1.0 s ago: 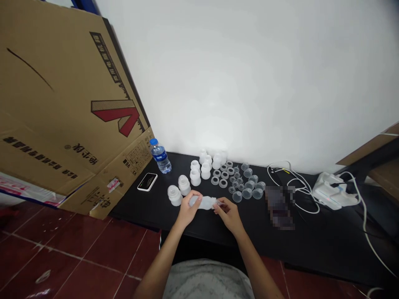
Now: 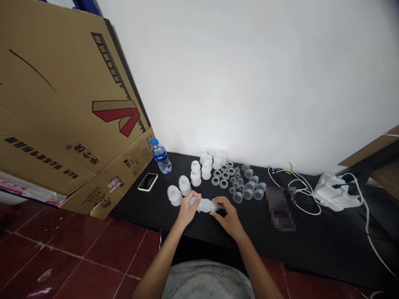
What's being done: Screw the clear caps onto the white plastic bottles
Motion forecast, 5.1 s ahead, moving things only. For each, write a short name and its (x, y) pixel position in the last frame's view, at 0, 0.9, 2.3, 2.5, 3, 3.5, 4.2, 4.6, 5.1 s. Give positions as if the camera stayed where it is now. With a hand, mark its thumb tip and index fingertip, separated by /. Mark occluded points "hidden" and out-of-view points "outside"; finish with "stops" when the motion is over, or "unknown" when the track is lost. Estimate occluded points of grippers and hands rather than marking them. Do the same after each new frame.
clear collar with nipple: (214, 207) (215, 205) (216, 207) (217, 207) (216, 205) (217, 203) (215, 198) stops
left hand: (201, 195)/(201, 201) (201, 196)/(201, 201) (203, 200)/(201, 199) (206, 204)/(204, 198) (203, 200)/(202, 197) (205, 201)/(203, 197) (203, 197)/(200, 194) stops
right hand: (212, 212)/(214, 203) (212, 209)/(214, 202) (211, 212)/(214, 204) (221, 201)/(218, 214) (220, 199)/(215, 205) (213, 206)/(214, 198) (236, 195)/(239, 190) (230, 195)/(233, 193) (237, 193)/(235, 198)

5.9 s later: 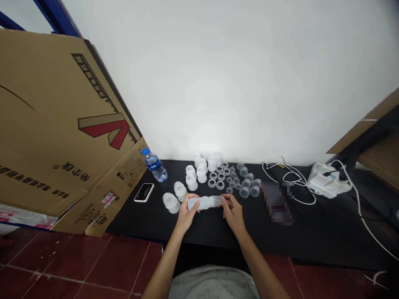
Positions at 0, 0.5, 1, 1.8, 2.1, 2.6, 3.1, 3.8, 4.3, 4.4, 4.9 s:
white plastic bottle: (199, 203) (199, 202) (199, 203) (205, 204) (206, 206) (192, 202) (189, 204) (187, 200) stops
clear collar with nipple: (212, 201) (211, 200) (211, 201) (216, 198) (208, 203) (191, 199) (187, 201) (184, 197) stops
clear plastic cap: (217, 201) (216, 200) (216, 201) (221, 196) (210, 202) (191, 197) (186, 199) (182, 195) stops
left hand: (199, 200)/(198, 198) (199, 200)/(198, 198) (199, 200)/(197, 198) (206, 209)/(204, 200) (210, 211)/(207, 200) (197, 207)/(191, 199) (194, 215)/(183, 203) (192, 206)/(186, 211) (192, 212)/(187, 220) (199, 213)/(197, 217) (220, 194)/(219, 193)
right hand: (222, 198)/(221, 198) (221, 200)/(220, 200) (220, 200)/(220, 202) (224, 200)/(225, 190) (216, 209)/(214, 201) (215, 206)/(210, 205) (220, 191)/(218, 191) (224, 188)/(222, 187) (224, 190)/(221, 188) (224, 189)/(225, 185) (230, 188)/(229, 191)

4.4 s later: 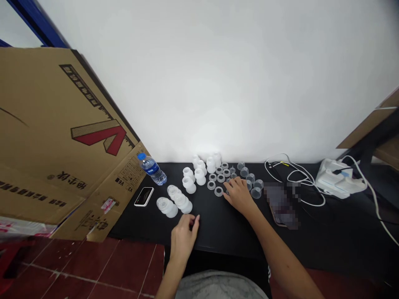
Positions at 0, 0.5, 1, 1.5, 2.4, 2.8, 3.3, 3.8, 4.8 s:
clear screw ring: (219, 191) (218, 192) (213, 192) (210, 189) (209, 187) (214, 191) stops
clear silicone nipple: hidden (226, 190) (220, 192) (219, 190) stops
left hand: (197, 217)/(196, 221) (219, 196)/(218, 196) (214, 195)/(213, 191) (212, 191)/(212, 190) (211, 189)/(212, 186) (214, 191)/(215, 189) (218, 195)/(219, 190) stops
right hand: (224, 191)/(225, 187) (229, 190)/(229, 193) (221, 194)/(222, 195) (220, 192)/(220, 190) (220, 192)/(218, 188) (220, 192)/(219, 191) (221, 194)/(221, 193) (220, 193)/(219, 190) (221, 192)/(216, 188)

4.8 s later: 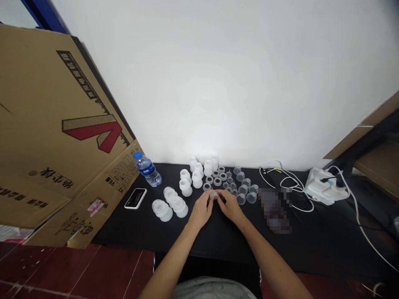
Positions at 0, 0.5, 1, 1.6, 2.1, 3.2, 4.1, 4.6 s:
clear screw ring: (213, 194) (214, 196) (214, 195) (214, 196) (218, 198) (215, 192) (215, 192) (220, 188)
clear silicone nipple: (214, 194) (214, 196) (215, 195) (216, 196) (219, 198) (216, 193) (217, 192) (223, 188)
white plastic bottle: (185, 188) (185, 188) (185, 188) (185, 188) (185, 188) (186, 189) (206, 199) (206, 196)
left hand: (213, 198)/(216, 192) (213, 199)/(217, 193) (212, 198)/(216, 193) (213, 199)/(217, 194) (214, 202)/(221, 194) (188, 182)/(183, 184) (214, 202)/(205, 192) (211, 200)/(202, 192)
right hand: (218, 196)/(213, 192) (218, 196)/(214, 194) (217, 198)/(213, 191) (218, 197)/(214, 193) (220, 199)/(219, 198) (218, 197)/(213, 186) (220, 190)/(220, 192) (226, 187)/(226, 190)

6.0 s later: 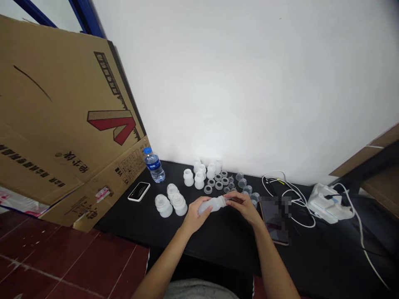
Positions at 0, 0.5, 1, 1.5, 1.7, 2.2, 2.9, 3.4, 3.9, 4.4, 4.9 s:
clear silicone nipple: (226, 200) (228, 199) (227, 198) (227, 197) (226, 198) (225, 196) (225, 196) (224, 198) (224, 197) (224, 197) (221, 194)
right hand: (227, 202)/(225, 198) (229, 192)/(232, 204) (229, 191)/(232, 203) (229, 192)/(230, 200) (223, 200)/(221, 194) (223, 197)/(220, 194) (221, 198)/(219, 196) (219, 201)/(216, 196) (218, 200)/(219, 200) (219, 199)/(216, 197) (222, 196)/(218, 192)

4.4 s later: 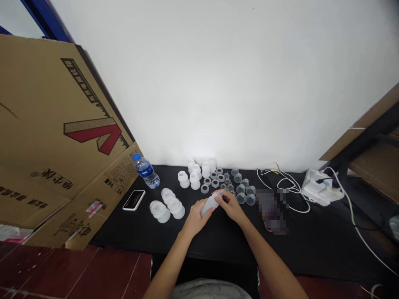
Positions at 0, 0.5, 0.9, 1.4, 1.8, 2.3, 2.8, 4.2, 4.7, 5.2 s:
white plastic bottle: (209, 206) (207, 204) (207, 201) (203, 198) stops
clear plastic cap: (241, 198) (241, 198) (241, 198) (239, 197) (233, 196) (223, 204) (221, 209) (218, 197) (218, 198) (219, 194)
left hand: (212, 208)/(213, 199) (209, 205)/(209, 198) (209, 204)/(208, 194) (204, 200)/(196, 190) (200, 197)/(192, 189) (196, 195)/(191, 187) (196, 196)/(192, 188) stops
right hand: (215, 197)/(213, 195) (217, 194)/(213, 191) (214, 196)/(212, 194) (240, 186)/(243, 191) (229, 190)/(234, 195) (223, 208)/(218, 203) (218, 201)/(224, 204) (222, 199)/(222, 194) (221, 203)/(220, 195) (221, 199)/(220, 190)

